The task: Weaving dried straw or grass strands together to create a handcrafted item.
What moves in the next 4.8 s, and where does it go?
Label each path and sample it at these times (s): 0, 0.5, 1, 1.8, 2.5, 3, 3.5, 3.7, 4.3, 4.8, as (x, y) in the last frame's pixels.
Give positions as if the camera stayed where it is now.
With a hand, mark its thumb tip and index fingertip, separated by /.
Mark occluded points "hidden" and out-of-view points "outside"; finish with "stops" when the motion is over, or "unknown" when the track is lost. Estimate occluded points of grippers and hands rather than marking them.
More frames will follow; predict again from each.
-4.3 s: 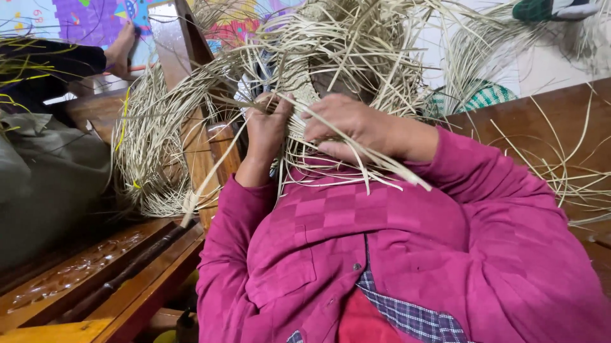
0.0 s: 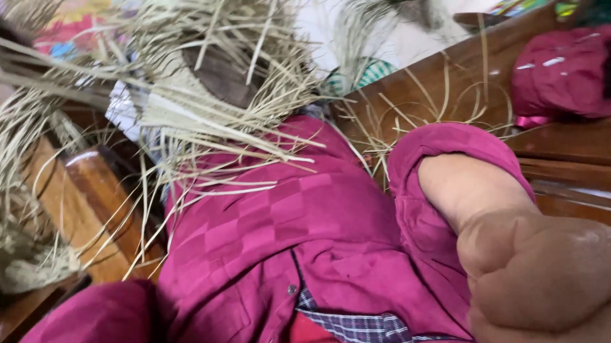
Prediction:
single thin straw strand: hidden (533, 42) (334, 90) (328, 64) (328, 63) (321, 72) (168, 190) (179, 189) (225, 119) (248, 101)

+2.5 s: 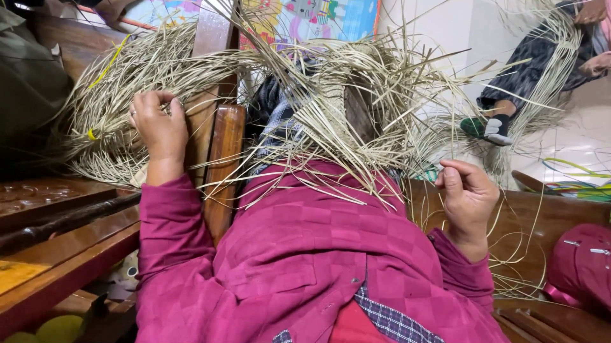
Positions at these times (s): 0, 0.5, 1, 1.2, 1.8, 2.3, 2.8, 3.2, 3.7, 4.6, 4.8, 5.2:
single thin straw strand: (452, 148) (451, 150) (314, 165) (323, 169) (369, 143) (378, 141) (379, 143) (375, 147) (341, 169) (387, 152) (384, 151) (400, 136)
left hand: (175, 100)/(172, 101) (186, 107)/(184, 109) (313, 170)/(306, 173) (315, 162)/(307, 174) (206, 138)/(207, 146) (179, 124)/(179, 130) (128, 97)/(129, 100) (327, 147)/(322, 158) (322, 160)/(318, 166) (221, 123)/(221, 125) (219, 120)/(219, 125) (215, 112)/(215, 116)
right hand: (447, 166)/(442, 163) (441, 170)/(435, 165) (322, 170)/(313, 162) (328, 170)/(325, 166) (537, 153)/(529, 148) (582, 166)/(571, 166) (602, 180)/(589, 179) (426, 164)/(424, 146) (364, 175)/(354, 168) (528, 178)/(531, 178) (537, 175)/(538, 178) (579, 165)/(572, 168)

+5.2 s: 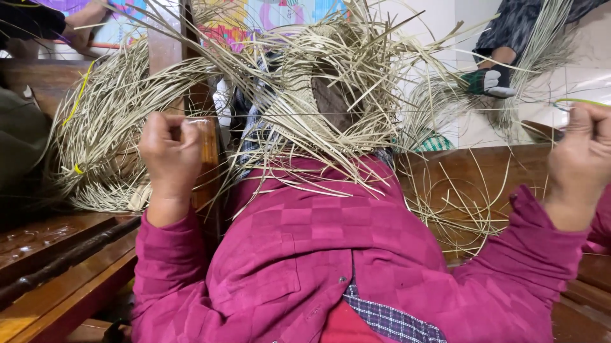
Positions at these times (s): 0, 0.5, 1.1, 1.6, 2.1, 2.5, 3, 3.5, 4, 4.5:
single thin straw strand: (377, 112) (331, 122) (285, 103) (289, 113) (274, 127) (272, 128) (270, 130) (275, 124) (277, 119) (292, 105)
left hand: (182, 123)/(182, 127) (258, 136)/(256, 133) (261, 110)/(256, 105) (269, 126)/(259, 103) (271, 126)/(261, 96) (273, 125)/(268, 94) (275, 121)/(267, 99) (276, 124)/(257, 99) (268, 129)/(263, 121) (272, 123)/(271, 124)
right hand: (581, 107)/(574, 111) (410, 122)/(413, 91) (310, 101)/(300, 100) (312, 112)/(307, 109) (285, 131)/(275, 127) (287, 136)/(274, 130) (273, 131)/(272, 132) (276, 132)/(276, 125) (292, 115)/(290, 108) (318, 101)/(321, 94)

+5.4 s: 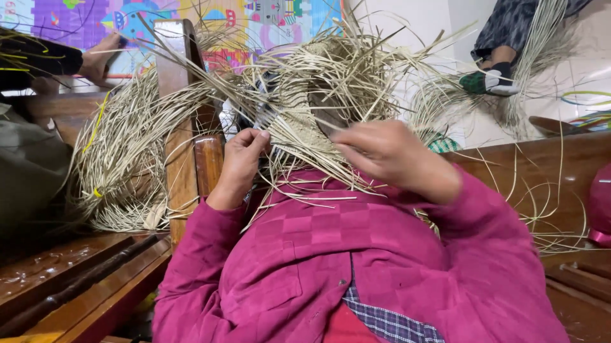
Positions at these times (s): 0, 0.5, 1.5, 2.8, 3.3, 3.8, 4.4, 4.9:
single thin straw strand: (301, 136) (286, 135) (289, 129) (268, 135) (332, 91) (379, 87) (263, 137) (262, 157)
left hand: (267, 131)/(270, 137) (269, 134)/(270, 141) (277, 115)/(273, 118) (249, 156)/(251, 162) (221, 168)/(220, 174) (234, 162)/(238, 169) (241, 158)/(243, 166) (233, 186)/(236, 193)
right hand: (341, 145)/(331, 140) (314, 131)/(313, 134) (306, 143)/(308, 140) (295, 123)/(290, 125) (462, 6)/(460, 12) outside/(494, 11) (286, 124)/(286, 127) (287, 129)/(287, 128)

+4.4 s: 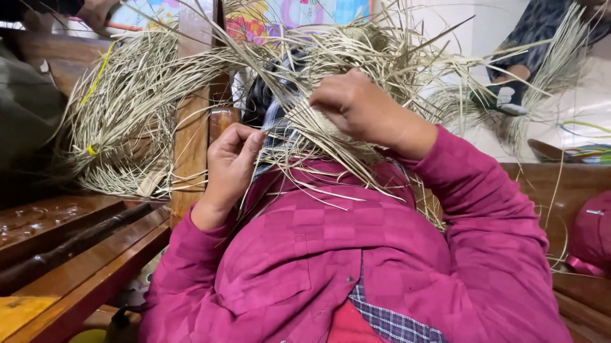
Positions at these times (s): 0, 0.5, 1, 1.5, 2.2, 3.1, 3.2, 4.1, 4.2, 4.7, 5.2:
partly woven straw basket on a form: (344, 100) (344, 100) (344, 100) (344, 100) (350, 106) (348, 89) (349, 86) (337, 81) (336, 80) (339, 65) (336, 95)
single thin straw strand: (287, 116) (281, 137) (241, 163) (270, 134) (295, 113) hidden hidden hidden hidden hidden hidden
left hand: (260, 135)/(261, 143) (244, 163)/(245, 170) (231, 169)/(239, 175) (232, 173)/(241, 181) (280, 127)/(270, 117) (298, 95)/(294, 97) (299, 90)/(293, 94) (293, 90)/(288, 90) (292, 88)/(289, 88) (293, 83)/(291, 87) (293, 106)/(289, 110)
right hand: (313, 106)/(313, 109) (317, 111)/(316, 110) (247, 160)/(256, 159) (306, 94)/(302, 96) (313, 93)/(321, 96) (353, 66)/(361, 57) (365, 66)/(371, 57) (371, 88)/(365, 93) (371, 89)/(364, 94) (370, 68)/(367, 78) (369, 108)/(369, 105)

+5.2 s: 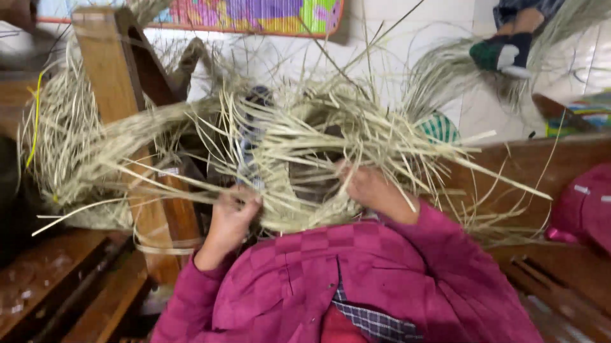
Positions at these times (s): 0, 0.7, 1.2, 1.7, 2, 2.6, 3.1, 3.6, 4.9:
partly woven straw basket on a form: (305, 167) (312, 203) (308, 205) (312, 208) (314, 209) (314, 213) (311, 217) (312, 214) (305, 223)
left hand: (260, 197)/(257, 197) (267, 223)/(267, 227) (265, 221)/(263, 220) (273, 212)/(272, 210) (270, 215)/(267, 214) (270, 221)/(258, 234) (270, 217)/(267, 222) (269, 222)/(258, 233) (270, 220)/(267, 224)
right hand: (341, 175)/(341, 172) (339, 215)/(347, 204) (292, 261)/(282, 247) (283, 218)/(283, 214) (287, 213)/(293, 207) (299, 175)/(314, 178) (302, 224)/(300, 219) (293, 229)/(299, 197) (290, 248)/(297, 242)

